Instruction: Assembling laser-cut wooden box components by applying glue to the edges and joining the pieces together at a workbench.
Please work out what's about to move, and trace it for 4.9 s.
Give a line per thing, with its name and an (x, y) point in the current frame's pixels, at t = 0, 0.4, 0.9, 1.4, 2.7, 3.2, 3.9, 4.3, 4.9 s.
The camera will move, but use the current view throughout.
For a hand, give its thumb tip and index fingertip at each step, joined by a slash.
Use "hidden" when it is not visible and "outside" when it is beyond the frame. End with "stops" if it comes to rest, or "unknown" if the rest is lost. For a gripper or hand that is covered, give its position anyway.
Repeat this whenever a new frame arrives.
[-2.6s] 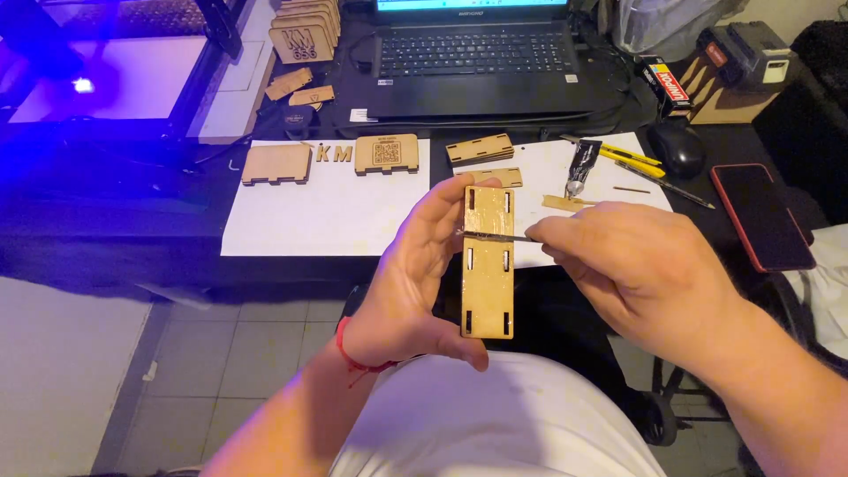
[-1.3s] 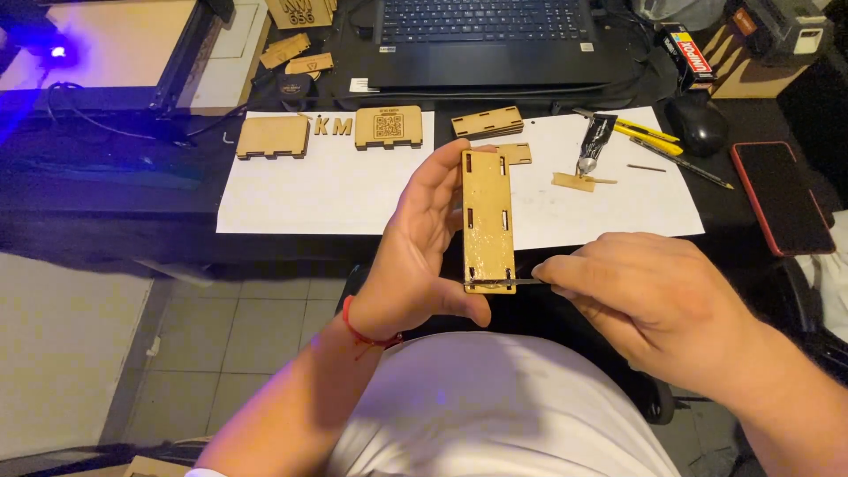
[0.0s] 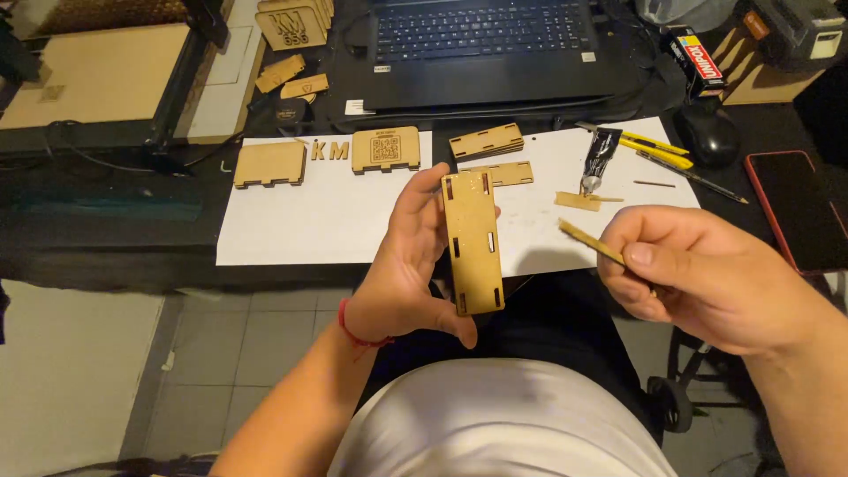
slotted wooden plate with glue-coated face: (473, 242) (490, 213) (480, 143) (493, 183) (509, 206) (509, 206) hidden hidden hidden
slotted rectangular wooden plate: (500, 175) (500, 175) (500, 175) (500, 175) (500, 175) (509, 176) (516, 200) (517, 207) (516, 209)
thin wooden glue applicator stick: (603, 248) (554, 192) (595, 227) (638, 175) (611, 206) (612, 206) (632, 204) (627, 212) (625, 217)
left hand: (467, 344)/(440, 167) (475, 298)/(469, 139) (493, 201)/(446, 92) (494, 227)/(489, 137) (487, 170)/(491, 162) (485, 170)/(497, 169) (518, 209)/(517, 184) (520, 220)/(516, 193) (518, 222)/(512, 197)
right hand: (626, 252)/(623, 280) (592, 200)/(591, 208) (624, 217)/(618, 249) (662, 183)/(663, 220) (634, 212)/(630, 209) (638, 211)/(635, 212) (649, 210)/(644, 212) (640, 215)/(636, 218) (638, 218)/(635, 223)

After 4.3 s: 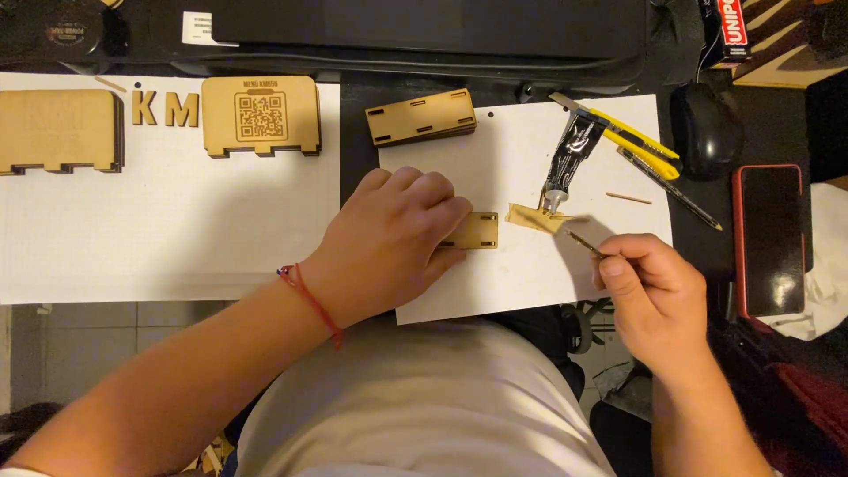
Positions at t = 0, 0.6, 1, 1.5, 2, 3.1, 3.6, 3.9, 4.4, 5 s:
thin wooden glue applicator stick: (592, 249) (589, 253) (586, 252) (584, 250) (584, 250) (521, 212) (568, 218) (597, 240) (579, 242) (609, 260)
left hand: (459, 256)/(457, 217) (456, 255)/(451, 219) (456, 259)/(453, 217) (448, 249)/(455, 212) (449, 248)/(455, 213) (377, 250)/(372, 226) (291, 255)/(298, 264) (196, 251)/(222, 247) (196, 165)/(168, 217) (268, 151)/(236, 99)
right hand: (608, 261)/(601, 257) (604, 262)/(598, 260) (603, 262)/(597, 259) (600, 261)/(594, 260) (600, 261)/(594, 256) (538, 233)/(532, 235) (583, 237)/(572, 248) (609, 262)/(608, 260) (596, 263)/(583, 261) (626, 281)/(612, 282)

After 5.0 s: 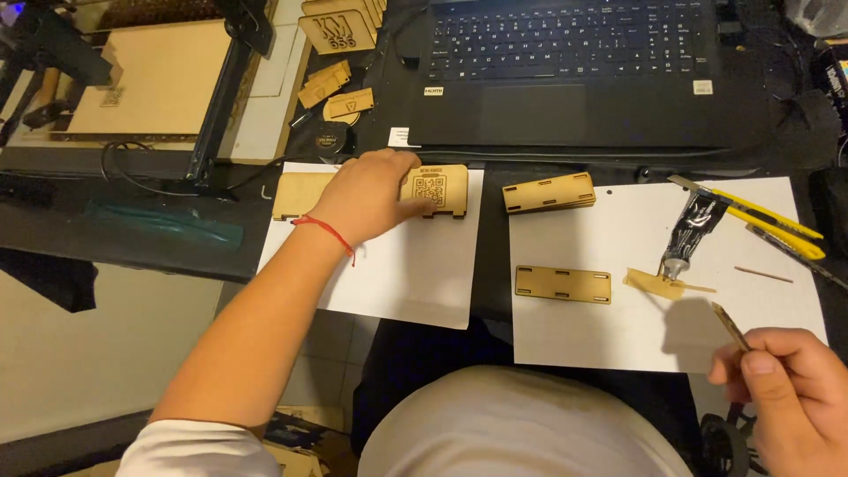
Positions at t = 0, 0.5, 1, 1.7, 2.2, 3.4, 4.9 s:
thin wooden glue applicator stick: (734, 331) (732, 341) (749, 316) (790, 311) (767, 295) (777, 309) (774, 307)
tabbed wooden panel with QR code: (428, 189) (419, 204) (571, 288) (613, 309) (607, 301) (604, 292) (609, 293)
left hand: (431, 214)/(415, 181) (428, 226)/(405, 189) (552, 280)/(574, 276) (594, 309)/(622, 327) (593, 299)/(623, 313) (584, 293)/(619, 284) (589, 297)/(624, 286)
right hand: (754, 354)/(740, 355) (751, 365)/(736, 367) (757, 346)/(762, 334) (801, 341)/(826, 335) (784, 324)/(810, 322) (810, 334)/(825, 333) (817, 344)/(819, 340)

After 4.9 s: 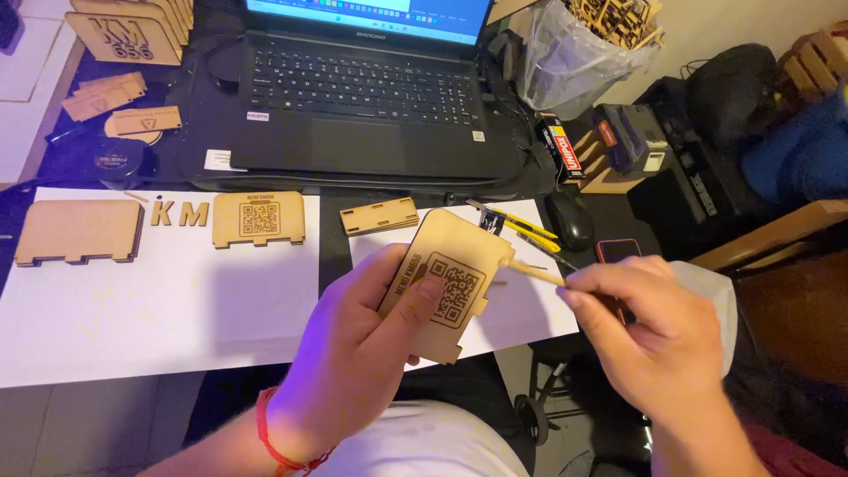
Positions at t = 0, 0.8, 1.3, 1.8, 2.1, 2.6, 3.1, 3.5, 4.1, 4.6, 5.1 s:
thin wooden glue applicator stick: (545, 276) (531, 304) (615, 296) (548, 293) (513, 291) (518, 292) (527, 294) (516, 298) (508, 298) (522, 301) (519, 318)
tabbed wooden panel with QR code: (447, 284) (445, 271) (445, 271) (427, 260) (440, 267) (443, 266) (446, 269) (447, 271) (457, 277) stops
left hand: (435, 282)/(457, 273) (431, 262)/(452, 270) (433, 261)/(453, 273) (415, 251)/(420, 278) (429, 254)/(440, 278) (430, 257)/(452, 269) (434, 259)/(456, 266) (433, 264)/(454, 265) (444, 264)/(468, 265) (440, 265)/(459, 271) (442, 268)/(459, 268)
right hand: (569, 295)/(569, 292) (556, 321)/(559, 312) (627, 326)/(645, 309) (639, 325)/(652, 312) (542, 307)/(539, 298) (550, 306)/(546, 304) (547, 304)/(547, 303) (542, 302)/(539, 306) (533, 303)/(531, 305) (551, 319)/(551, 313) (553, 328)/(550, 324)

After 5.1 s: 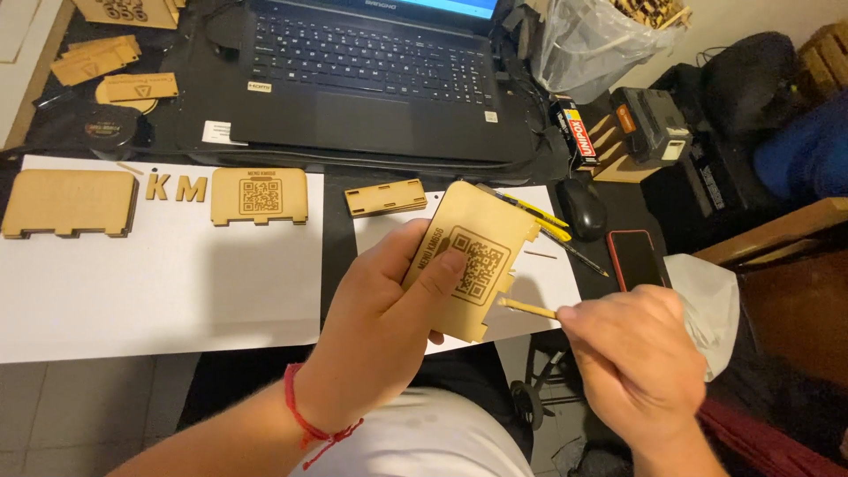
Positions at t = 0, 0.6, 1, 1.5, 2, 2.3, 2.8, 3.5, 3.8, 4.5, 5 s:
thin wooden glue applicator stick: (534, 309) (567, 300) (560, 305) (550, 308) (526, 338) (500, 325) (537, 325) (517, 322) (518, 321) (509, 327) (496, 321)
right hand: (570, 321)/(568, 316) (583, 314)/(579, 298) (571, 322)/(567, 304) (558, 325)/(553, 310) (555, 349)/(545, 334) (540, 339)/(525, 327) (569, 343)/(552, 327) (554, 338)/(545, 332) (561, 338)/(542, 330) (552, 345)/(530, 325) (540, 338)/(514, 319)

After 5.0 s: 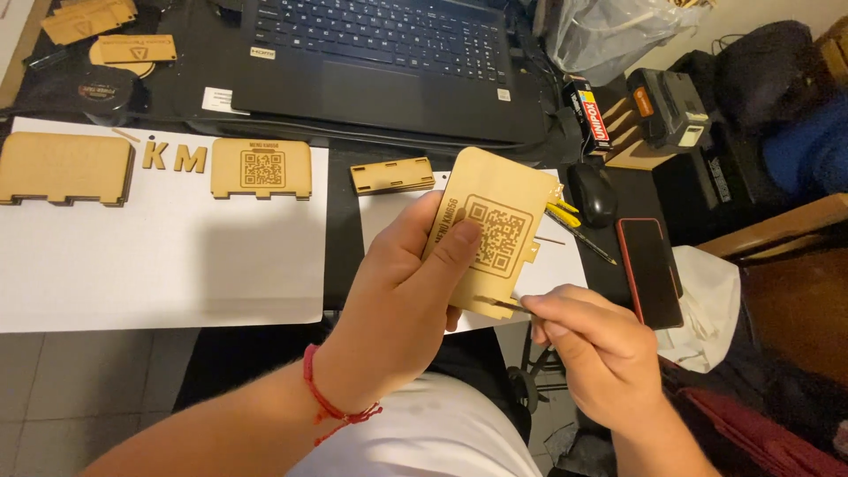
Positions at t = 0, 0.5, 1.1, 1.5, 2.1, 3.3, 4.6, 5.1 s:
thin wooden glue applicator stick: (507, 306) (531, 312) (516, 313) (551, 324) (522, 312) (524, 332) (564, 329) (534, 322)
left hand: (471, 222)/(491, 232) (469, 220)/(489, 228) (467, 218)/(489, 230) (463, 216)/(487, 217) (463, 223)/(484, 223) (474, 248)/(494, 238) (468, 232)/(490, 232) (467, 233)/(489, 238)
right hand: (553, 324)/(527, 304) (574, 331)/(549, 305) (552, 318)/(536, 308) (584, 332)/(569, 318) (562, 326)/(537, 305) (578, 349)/(552, 326) (594, 344)/(576, 321) (580, 333)/(561, 325)

